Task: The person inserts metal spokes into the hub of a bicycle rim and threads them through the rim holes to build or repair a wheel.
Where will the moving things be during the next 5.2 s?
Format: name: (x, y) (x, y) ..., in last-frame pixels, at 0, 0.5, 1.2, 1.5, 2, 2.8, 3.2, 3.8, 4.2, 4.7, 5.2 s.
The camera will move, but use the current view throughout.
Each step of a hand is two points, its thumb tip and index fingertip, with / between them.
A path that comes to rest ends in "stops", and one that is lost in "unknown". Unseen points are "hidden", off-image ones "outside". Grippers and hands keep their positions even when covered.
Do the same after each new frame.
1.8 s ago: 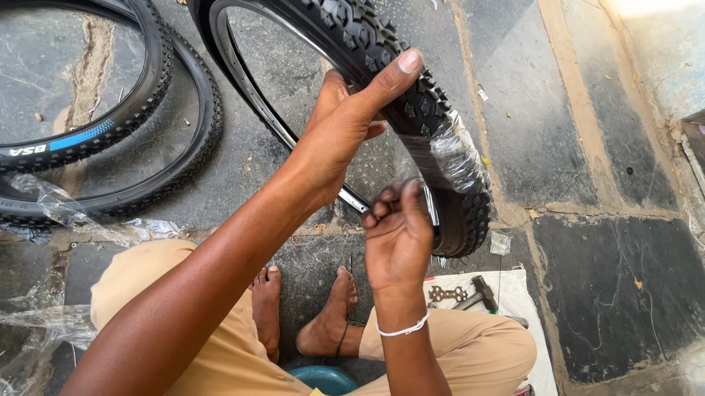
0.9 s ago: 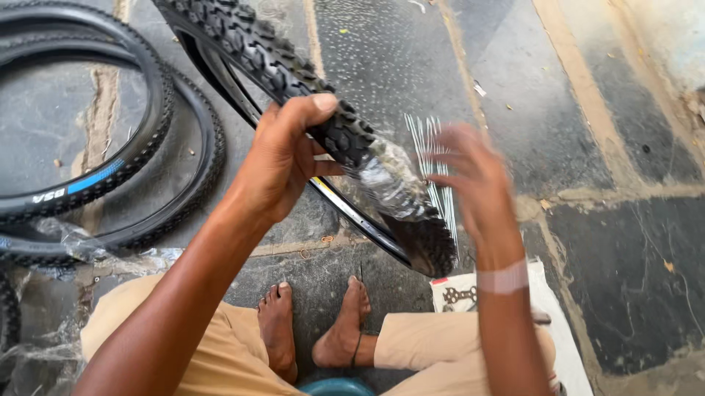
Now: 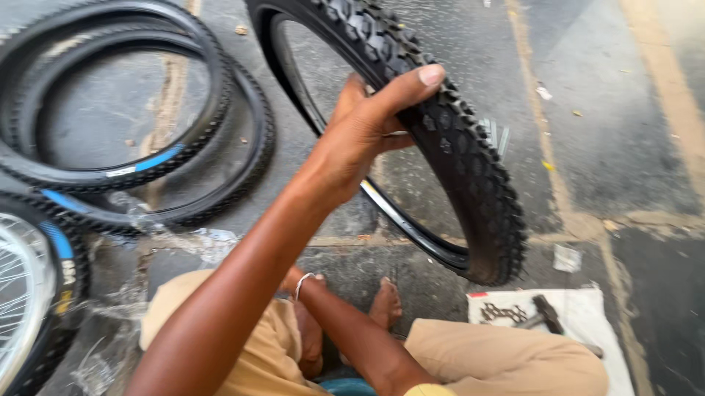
black knobby bicycle tire: (397, 121) (357, 125) (427, 144) (472, 112) (122, 11) (141, 80) stops
silver bicycle rim: (369, 148) (334, 148) (366, 134) outside (221, 121) (360, 121) (352, 130) (353, 109) (281, 114) (262, 157) (271, 158)
wheel hub with metal spokes: (496, 143) (496, 143) (496, 143) (496, 143) (496, 143) (496, 143) (496, 143) (496, 143) (496, 143) (496, 143) (496, 98)
left hand: (432, 84)/(417, 84) (308, 24)/(289, 11) (346, 55)/(351, 84) outside unknown
right hand: (299, 236)/(303, 237) (366, 304)/(383, 273) (444, 177)/(491, 138) (571, 86)/(595, 48) (310, 130)/(297, 128) (361, 189)/(398, 145) (365, 282)/(376, 263) (434, 292)/(439, 285) (637, 299)/(643, 293) (453, 252)/(493, 252) (457, 250)/(472, 243)

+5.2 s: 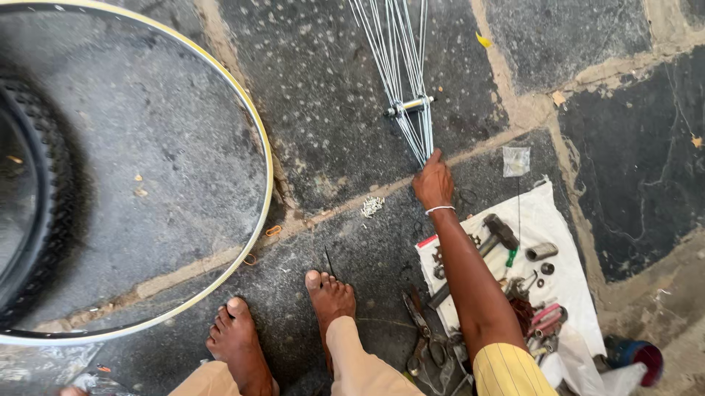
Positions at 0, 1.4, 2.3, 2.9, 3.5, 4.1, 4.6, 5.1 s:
wheel hub with metal spokes: (411, 106) (517, 327) outside outside outside outside outside outside
left hand: (50, 345)/(41, 343) (447, 269)/(435, 240) unknown

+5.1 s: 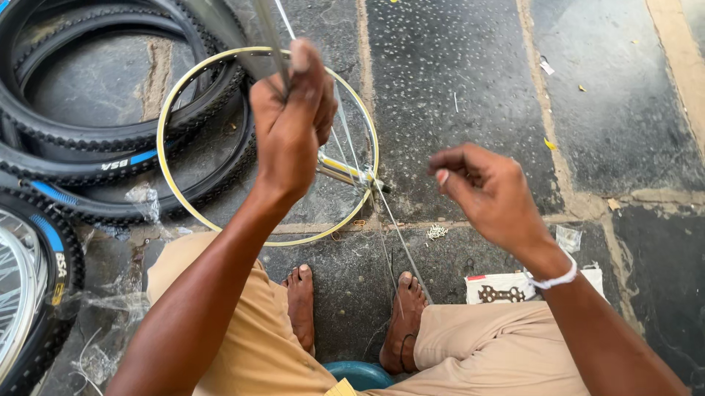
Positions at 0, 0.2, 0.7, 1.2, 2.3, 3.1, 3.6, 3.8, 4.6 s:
wheel hub with metal spokes: (344, 173) (362, 152) (372, 172) (370, 178) (384, 191) (367, 178) (371, 167) (376, 153) (391, 150)
left hand: (298, 71)/(312, 116) (279, 77)/(305, 125) (237, 52)/(279, 123) (234, 55)/(274, 122) (336, 88)/(341, 139) (342, 67)/(350, 117) (324, 77)/(350, 118) (328, 79)/(357, 111) (319, 40)/(348, 93)
right hand: (437, 182)/(428, 168) (435, 178)/(428, 172) (415, 193)/(405, 174) (415, 199)/(405, 190) (395, 174)/(392, 167) (404, 164)/(403, 159) (407, 181)/(392, 174) (411, 178)/(397, 168) (418, 128)/(402, 126)

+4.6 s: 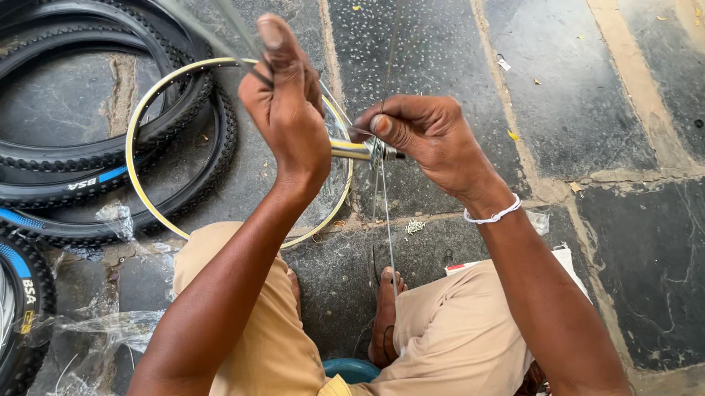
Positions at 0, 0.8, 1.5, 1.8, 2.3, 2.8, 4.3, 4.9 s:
silver bicycle rim: (239, 155) (239, 155) (239, 155) (239, 155) (239, 155) (239, 155) (213, 118) (280, 63)
wheel hub with metal spokes: (352, 150) (352, 170) (364, 192) (376, 190) (389, 185) (393, 186) (467, 179) (475, 187)
left hand: (270, 50)/(306, 100) (282, 48)/(306, 103) (359, 54)/(340, 69) (391, 92)/(325, 64) (377, 114)/(375, 129) (386, 138)/(371, 124) (135, 106)/(127, 119) (312, 174)/(286, 168)
right hand: (376, 126)/(362, 127) (378, 134)/(354, 159) (407, 107)/(390, 155) (449, 88)/(421, 140) (465, 82)/(436, 130) (469, 80)/(441, 130) (576, 95)/(531, 140) (580, 98)/(536, 137)

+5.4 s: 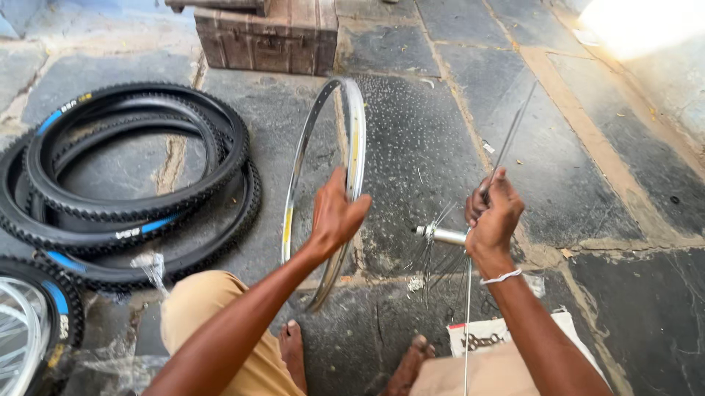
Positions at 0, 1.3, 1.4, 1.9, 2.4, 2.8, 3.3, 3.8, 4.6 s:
silver bicycle rim: (325, 192) (325, 202) (325, 197) (327, 187) (330, 189) (337, 196) (337, 215) (333, 218) (337, 225)
wheel hub with metal spokes: (447, 235) (376, 276) (377, 276) (378, 276) (383, 273) (383, 274) (375, 282) (371, 286) (366, 271)
left hand: (358, 201)/(348, 183) (339, 192)/(332, 175) (341, 200)/(333, 177) (348, 200)/(335, 183) (355, 191)/(334, 175) (361, 207)/(343, 205) (364, 205)/(347, 184) (361, 207)/(348, 189) (364, 229)/(351, 224)
right hand: (503, 173)/(483, 193) (408, 218)/(398, 244) (409, 218)/(398, 244) (412, 219)/(401, 244) (417, 218)/(406, 243) (412, 218)/(403, 244) (388, 219)/(385, 247) (381, 223)/(380, 252) (371, 220)/(358, 240)

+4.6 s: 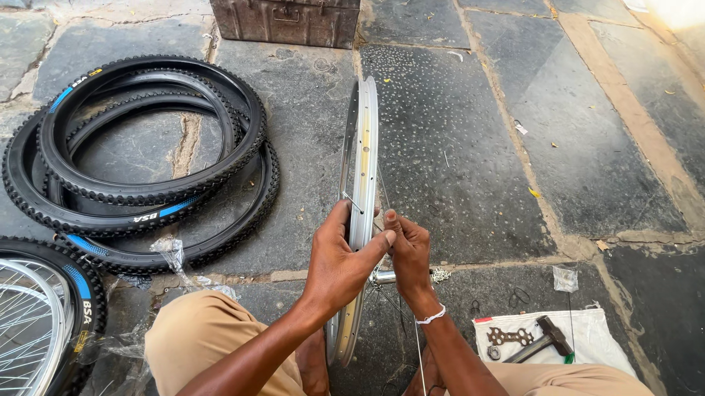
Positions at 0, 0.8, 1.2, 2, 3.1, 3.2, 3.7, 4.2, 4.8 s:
silver bicycle rim: (355, 220) (376, 218) (370, 217) (379, 191) (384, 222) (386, 230) (384, 251) stops
wheel hub with metal spokes: (388, 276) (403, 264) (393, 234) (391, 206) (375, 225) (376, 237) (362, 260) stops
small metal spoke nipple: hidden hidden hidden hidden (437, 153) (430, 132) (433, 141) hidden hidden
left hand: (388, 234)/(373, 226) (402, 217)/(411, 213) (385, 217)/(397, 223) (383, 213)/(397, 220) (400, 233)/(401, 250) (408, 238)/(407, 256) (422, 250)/(414, 273) (424, 250)/(419, 269) (425, 249)/(421, 266)
right hand: (393, 215)/(378, 236) (422, 207)/(397, 216) (456, 268)/(457, 273) (463, 275)/(458, 282) (447, 162)/(444, 160) (439, 135)/(431, 134) (442, 143)/(431, 139) (418, 135)/(464, 150) (417, 136)/(468, 145)

